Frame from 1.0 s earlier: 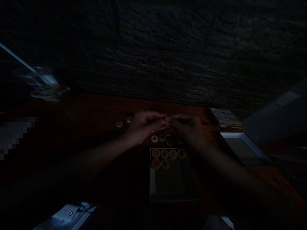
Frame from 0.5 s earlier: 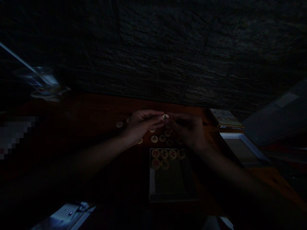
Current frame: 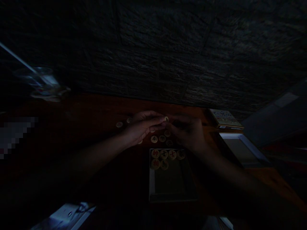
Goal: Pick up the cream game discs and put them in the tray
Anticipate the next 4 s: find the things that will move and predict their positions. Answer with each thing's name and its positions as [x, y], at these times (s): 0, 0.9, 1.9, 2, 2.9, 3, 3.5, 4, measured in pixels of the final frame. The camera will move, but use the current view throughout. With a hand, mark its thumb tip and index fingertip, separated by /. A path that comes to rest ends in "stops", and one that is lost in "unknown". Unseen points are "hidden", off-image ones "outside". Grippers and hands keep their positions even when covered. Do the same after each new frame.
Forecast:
left hand: [165, 118]/[164, 118] [167, 120]/[165, 118] [167, 121]/[168, 122] [168, 123]/[168, 122] [167, 123]/[169, 122] [167, 122]/[169, 122] [166, 122]/[166, 115] [167, 125]/[166, 115]

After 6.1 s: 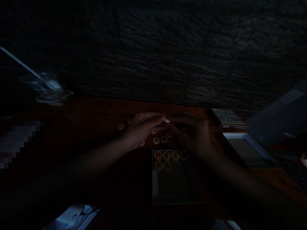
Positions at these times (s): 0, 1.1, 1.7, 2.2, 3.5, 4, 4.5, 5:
cream game disc with black character: [167, 119] [170, 121] [171, 118] hidden [184, 155] stops
left hand: [167, 117]/[169, 117] [168, 121]/[165, 118] [159, 111]/[163, 114] [154, 110]/[159, 115] [132, 92]/[138, 95] [122, 70]/[127, 76] [138, 104]/[139, 106] [135, 114]/[138, 115]
right hand: [169, 125]/[166, 119] [169, 127]/[167, 120] [173, 124]/[171, 117] [189, 176]/[175, 167] [173, 111]/[171, 115] [175, 118]/[172, 116] [177, 119]/[172, 117] [178, 119]/[174, 117]

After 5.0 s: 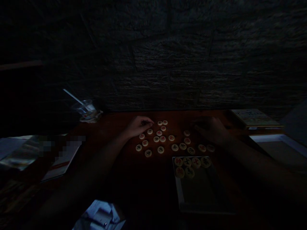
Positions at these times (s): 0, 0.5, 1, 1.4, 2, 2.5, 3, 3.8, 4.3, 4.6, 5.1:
cream game disc with dark character: [160, 123] [160, 123] [160, 123] [160, 123] [159, 125] [159, 125] [159, 125] [159, 126] [158, 127] [156, 130] hidden
left hand: [152, 124]/[154, 125] [153, 124]/[155, 126] [153, 124]/[155, 125] [157, 122]/[159, 119] [159, 124]/[161, 122] [158, 123]/[160, 119] [157, 123]/[159, 119] [158, 125]/[160, 123] [157, 126]/[159, 125] [156, 127]/[157, 127] [174, 140]/[175, 136]

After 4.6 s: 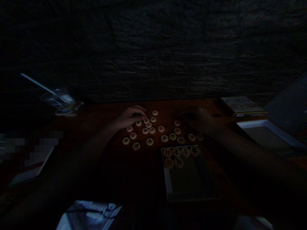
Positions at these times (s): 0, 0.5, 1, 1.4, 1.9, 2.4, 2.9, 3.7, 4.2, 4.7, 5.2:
cream game disc with red character: [161, 128] [162, 129] [162, 118] [166, 115] [176, 113] [173, 117] [173, 115] [175, 119] stops
left hand: [145, 118]/[147, 118] [164, 130]/[165, 126] [165, 119]/[166, 116] [168, 116]/[165, 112] [182, 115]/[176, 111] [178, 121]/[175, 114] [176, 118]/[174, 111] [179, 125]/[177, 117] [174, 115]/[174, 112] [178, 123]/[174, 117] [177, 119]/[176, 114]
right hand: [183, 116]/[178, 116] [182, 116]/[177, 116] [184, 114]/[177, 112] [170, 120]/[166, 117] [176, 113]/[174, 110] [172, 116]/[172, 118] [172, 119]/[171, 115] [171, 118]/[173, 120] [171, 120]/[170, 115] [171, 119]/[172, 119] [173, 115]/[172, 119]

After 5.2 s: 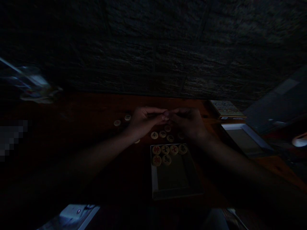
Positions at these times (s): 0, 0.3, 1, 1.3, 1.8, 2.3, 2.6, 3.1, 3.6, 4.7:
left hand: [169, 117]/[168, 112] [167, 112]/[166, 109] [167, 112]/[166, 109] [168, 115]/[167, 109] [170, 121]/[168, 113] [170, 121]/[168, 114] [167, 116]/[166, 109] [164, 111]/[163, 108] [167, 109]/[164, 111] [167, 110]/[167, 118]
right hand: [165, 112]/[164, 116] [165, 113]/[163, 113] [164, 118]/[162, 112] [164, 116]/[163, 113] [164, 114]/[165, 116] [163, 116]/[166, 117] [164, 114]/[163, 113] [165, 114]/[163, 110] [165, 119]/[162, 106] [164, 120]/[161, 108]

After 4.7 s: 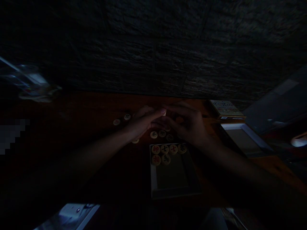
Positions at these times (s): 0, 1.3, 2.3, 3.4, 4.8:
left hand: [167, 110]/[166, 117] [167, 114]/[167, 118] [169, 121]/[168, 111] [169, 117]/[168, 113] [169, 121]/[167, 114]
right hand: [164, 119]/[161, 107] [164, 120]/[160, 110] [163, 112]/[164, 117] [165, 110]/[164, 118] [162, 115]/[165, 119]

